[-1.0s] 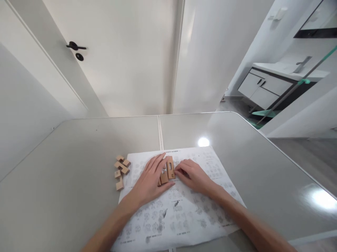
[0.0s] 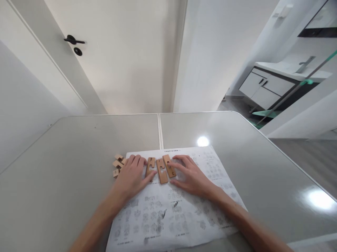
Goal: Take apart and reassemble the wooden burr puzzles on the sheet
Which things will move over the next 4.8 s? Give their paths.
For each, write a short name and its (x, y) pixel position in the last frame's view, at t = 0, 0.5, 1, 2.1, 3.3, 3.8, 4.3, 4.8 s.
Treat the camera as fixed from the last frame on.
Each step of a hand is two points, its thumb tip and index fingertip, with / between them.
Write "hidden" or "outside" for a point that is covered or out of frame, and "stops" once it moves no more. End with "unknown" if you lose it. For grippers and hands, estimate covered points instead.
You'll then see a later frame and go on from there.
notched wooden plate marked 3: (151, 167) (154, 162) (169, 164) (166, 164) (169, 164) (169, 162) (162, 156) (156, 155)
wooden plate with side notch: (162, 171) (162, 171) (162, 171) (162, 171) (162, 171) (162, 171) (162, 171) (163, 180)
wooden plate with closed slot: (169, 166) (176, 166) (176, 158) (174, 157) (167, 168) (167, 167) (160, 162) (156, 160)
left hand: (155, 170)/(147, 168) (153, 166)/(149, 171) (163, 168)/(163, 176) (160, 166)/(160, 177) (163, 168)/(163, 178) (164, 169)/(166, 178) (159, 165)/(160, 174) (157, 163)/(160, 170)
right hand: (174, 179)/(168, 165) (176, 175)/(176, 169) (183, 165)/(180, 163) (182, 168)/(180, 169) (176, 178)/(173, 181) (177, 177)/(174, 180) (171, 183)/(169, 171) (168, 192)/(165, 183)

